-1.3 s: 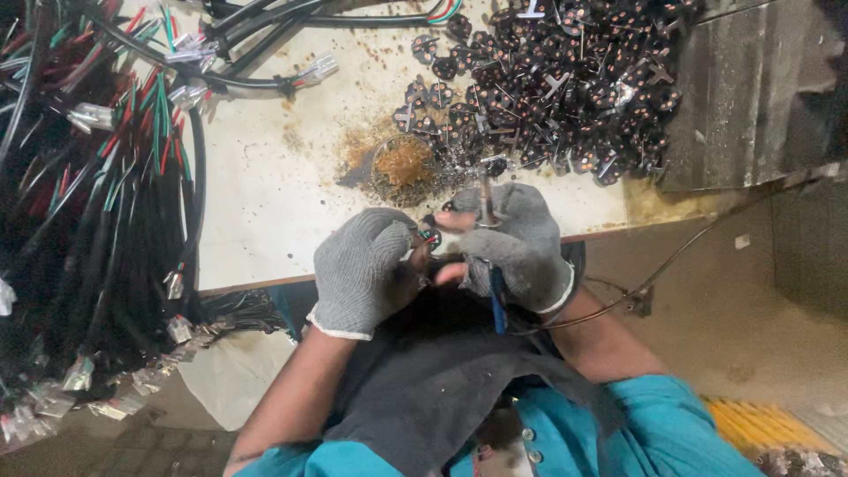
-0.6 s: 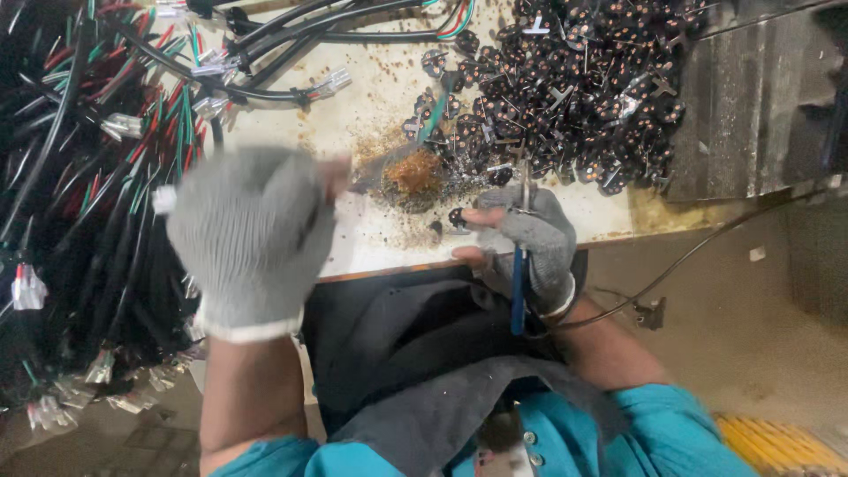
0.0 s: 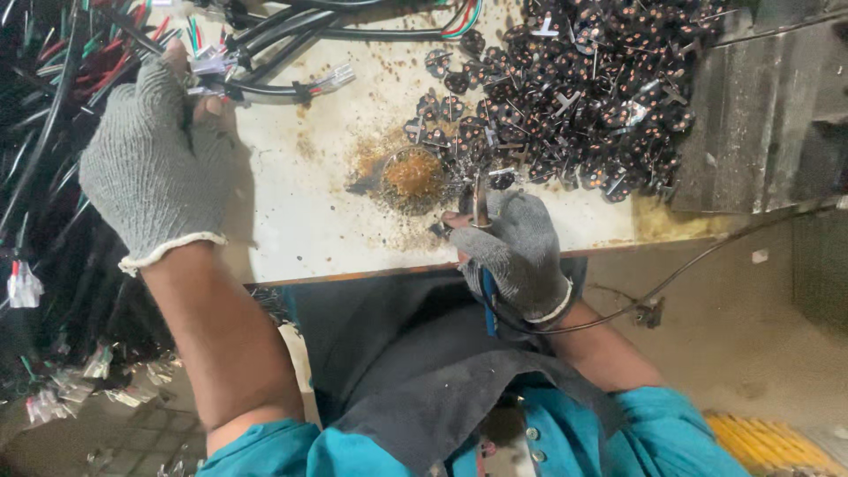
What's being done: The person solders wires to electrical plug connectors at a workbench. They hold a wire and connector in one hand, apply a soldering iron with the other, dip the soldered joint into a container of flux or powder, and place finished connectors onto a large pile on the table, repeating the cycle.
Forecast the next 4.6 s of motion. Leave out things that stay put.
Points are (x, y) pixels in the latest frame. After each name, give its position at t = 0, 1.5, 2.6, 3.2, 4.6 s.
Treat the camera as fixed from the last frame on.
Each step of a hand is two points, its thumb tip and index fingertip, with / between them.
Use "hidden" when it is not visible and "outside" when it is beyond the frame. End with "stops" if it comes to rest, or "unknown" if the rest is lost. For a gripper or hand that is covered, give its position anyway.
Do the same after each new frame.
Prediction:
blue-handled soldering iron: (485, 254) (532, 286) (552, 301) (526, 287) (520, 272)
black cable with red and green wires: hidden (320, 243) (394, 298) (414, 292) (417, 291)
left hand: (219, 109)/(180, 61) (370, 245)/(326, 233) (379, 320)/(396, 289) (438, 319)/(433, 303) (438, 289)/(428, 278)
right hand: (465, 240)/(458, 240) (457, 284)/(468, 263) (473, 301)/(472, 279) (461, 290)/(468, 279) (459, 289)/(464, 278)

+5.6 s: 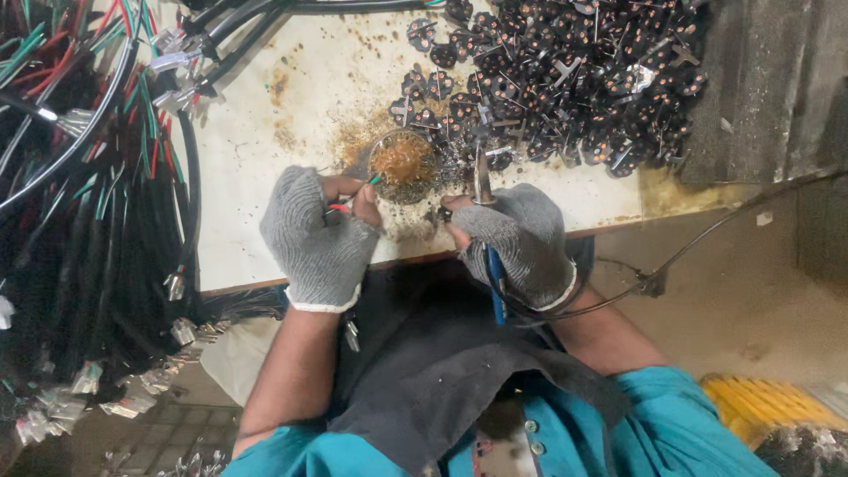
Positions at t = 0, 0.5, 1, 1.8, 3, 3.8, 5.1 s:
blue-handled soldering iron: (489, 238) (516, 265) (509, 277) (504, 286) (495, 289) (490, 289) (512, 288)
black cable with red and green wires: (339, 208) (407, 263) (415, 262) (414, 256) (420, 253) (418, 253) (422, 247)
left hand: (369, 185)/(355, 195) (421, 252)/(415, 249) (427, 255)/(418, 245) (419, 254)/(418, 244) (425, 262)/(418, 237) stops
right hand: (458, 227)/(456, 212) (474, 295)/(489, 237) (471, 279)/(471, 247) (479, 284)/(467, 269) (482, 292)/(470, 272) (471, 309)/(470, 290) (488, 287)/(483, 266)

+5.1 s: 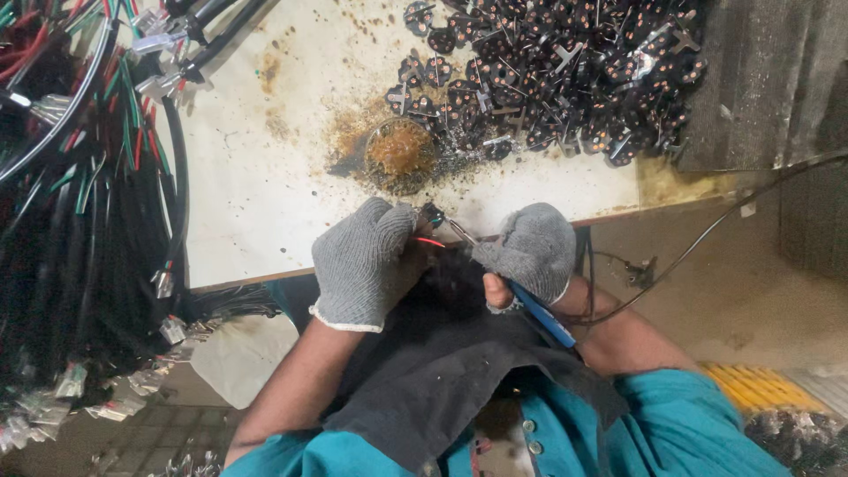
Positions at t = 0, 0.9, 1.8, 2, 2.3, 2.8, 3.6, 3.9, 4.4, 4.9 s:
blue-handled soldering iron: (507, 281) (513, 262) (501, 230) (504, 220) (491, 227) (522, 242) (513, 247) (522, 242) (544, 246) (526, 224)
black cable with red and green wires: (417, 240) (417, 240) (417, 236) (417, 237) (416, 237) (418, 248) (415, 255) (418, 259) (352, 240) (329, 191)
round black connector disc: (432, 215) (432, 214) (429, 214) (428, 215) (429, 214) (439, 218) (425, 211) (409, 201) (329, 176) (318, 123)
left hand: (422, 249)/(418, 234) (423, 248)/(417, 231) (423, 244)/(417, 228) (425, 246)/(417, 223) (425, 244)/(418, 225) (423, 255)/(416, 251) (419, 262)/(414, 254) (439, 267)/(428, 260) (385, 225)/(366, 236) (356, 178)/(346, 183)
right hand: (484, 280)/(478, 259) (484, 257)/(496, 252) (459, 229)/(463, 225) (458, 228)/(451, 212) (447, 218)/(441, 209) (452, 250)/(458, 233) (448, 251)/(456, 245) (452, 252)/(459, 250) (470, 216)/(474, 221) (468, 208)/(477, 210)

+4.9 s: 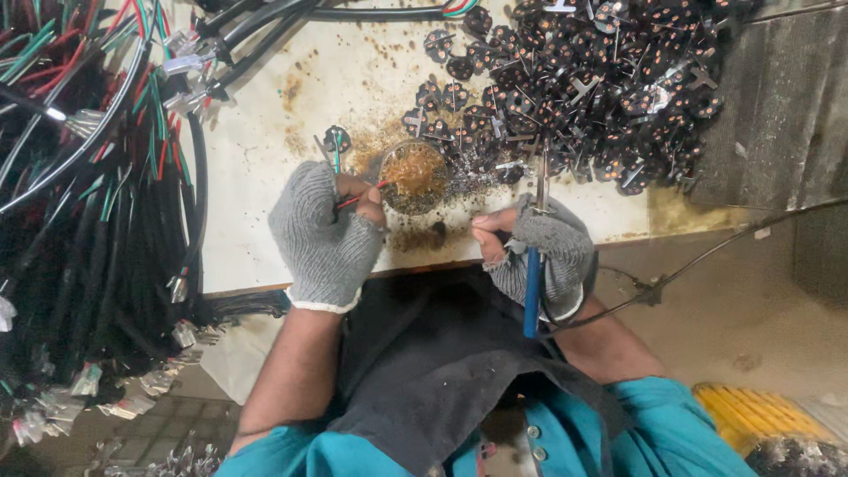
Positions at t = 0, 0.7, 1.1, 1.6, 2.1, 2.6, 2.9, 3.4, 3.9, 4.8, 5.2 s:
blue-handled soldering iron: (537, 245) (520, 247) (517, 248) (522, 271) (489, 260) (482, 259) (483, 263) (505, 299) (490, 295) stops
black cable with red and green wires: (343, 204) (335, 196) (345, 230) (431, 303) (414, 250) (414, 246) (417, 244) (421, 243) stops
round black connector disc: (337, 139) (329, 133) (332, 159) (462, 262) (434, 241) stops
left hand: (370, 192)/(360, 196) (366, 181)/(353, 191) (379, 204)/(364, 222) (447, 322)/(438, 316) (418, 260)/(413, 254) (425, 251)/(413, 249) (425, 253)/(416, 246) (426, 253)/(418, 244) stops
right hand: (480, 227)/(488, 229) (468, 235)/(475, 229) (464, 228)/(475, 230) (462, 263)/(465, 247) (444, 251)/(456, 241) (438, 258)/(448, 242) (444, 260)/(452, 240) (479, 291)/(473, 277) (474, 305)/(474, 292) (480, 306)/(475, 289) (487, 301)/(484, 290)

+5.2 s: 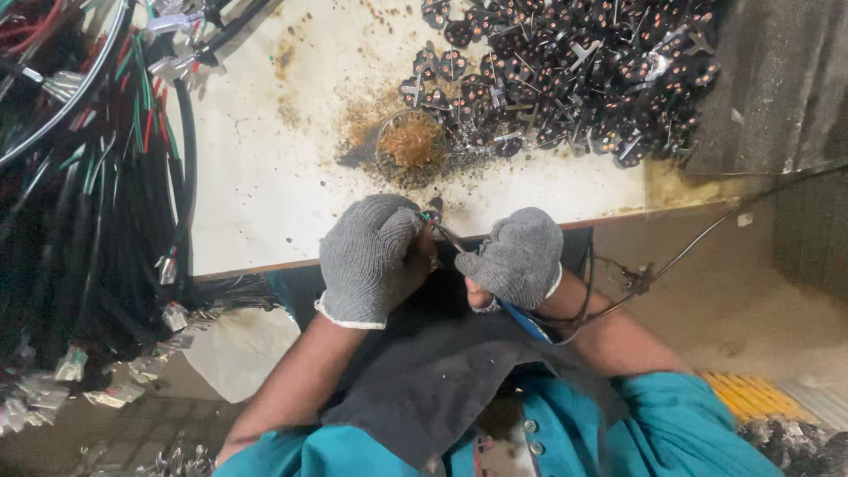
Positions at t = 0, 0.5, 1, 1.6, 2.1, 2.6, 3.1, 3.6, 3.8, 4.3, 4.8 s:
blue-handled soldering iron: (490, 281) (500, 259) (506, 232) (510, 220) (494, 233) (479, 238) (525, 228) (561, 176) (559, 175) (520, 227) (509, 222)
black cable with red and green wires: (420, 225) (419, 223) (419, 221) (416, 219) (418, 219) (356, 254) outside stops
round black connector disc: (507, 143) (507, 143) (507, 143) (507, 143) (507, 143) (507, 143) (507, 143) (518, 146) (515, 152) (451, 219) (443, 216)
left hand: (426, 231)/(418, 225) (425, 226)/(416, 222) (422, 229)/(413, 225) (420, 220)/(414, 214) (418, 221)/(415, 217) (364, 277)/(350, 238) (411, 105)/outside (439, 252)/(415, 257) (441, 257)/(425, 245) (434, 254)/(439, 227) (433, 238)/(426, 233)
right hand: (482, 287)/(479, 275) (459, 260)/(480, 240) (467, 221)/(464, 225) (458, 225)/(450, 207) (453, 225)/(443, 212) (459, 213)/(439, 216) (471, 211)/(470, 188) (505, 152)/(544, 143) (500, 152)/(548, 142) (459, 215)/(470, 213) (451, 217)/(459, 202)

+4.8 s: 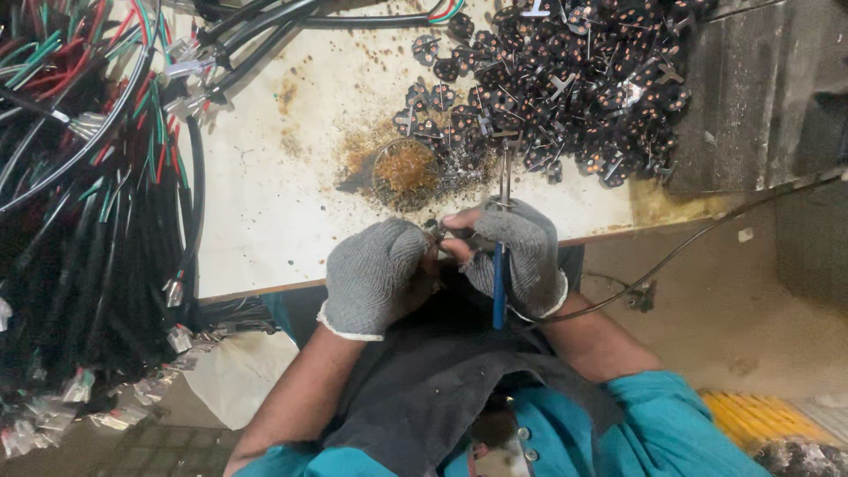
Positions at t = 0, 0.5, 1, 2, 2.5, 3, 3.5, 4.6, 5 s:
blue-handled soldering iron: (502, 241) (502, 246) (548, 237) (511, 256) (511, 256) (504, 244) (485, 294) (484, 293) (479, 292)
round black connector disc: (439, 237) (441, 241) (434, 256) (438, 256) (437, 253) (432, 259) (417, 247) (413, 240) (424, 243)
left hand: (431, 258)/(424, 253) (438, 265)/(433, 254) (430, 273)/(425, 257) (423, 274)/(440, 243) (438, 272)/(431, 239) (416, 270)/(429, 254) (418, 253)/(411, 222) (414, 243)/(412, 232) (414, 250)/(418, 233)
right hand: (446, 237)/(454, 224) (453, 237)/(454, 227) (489, 216)/(489, 216) (449, 256)/(456, 251) (453, 248)/(455, 241) (443, 263)/(460, 256) (460, 294)/(483, 301) (463, 295)/(477, 299) (464, 291)/(446, 305)

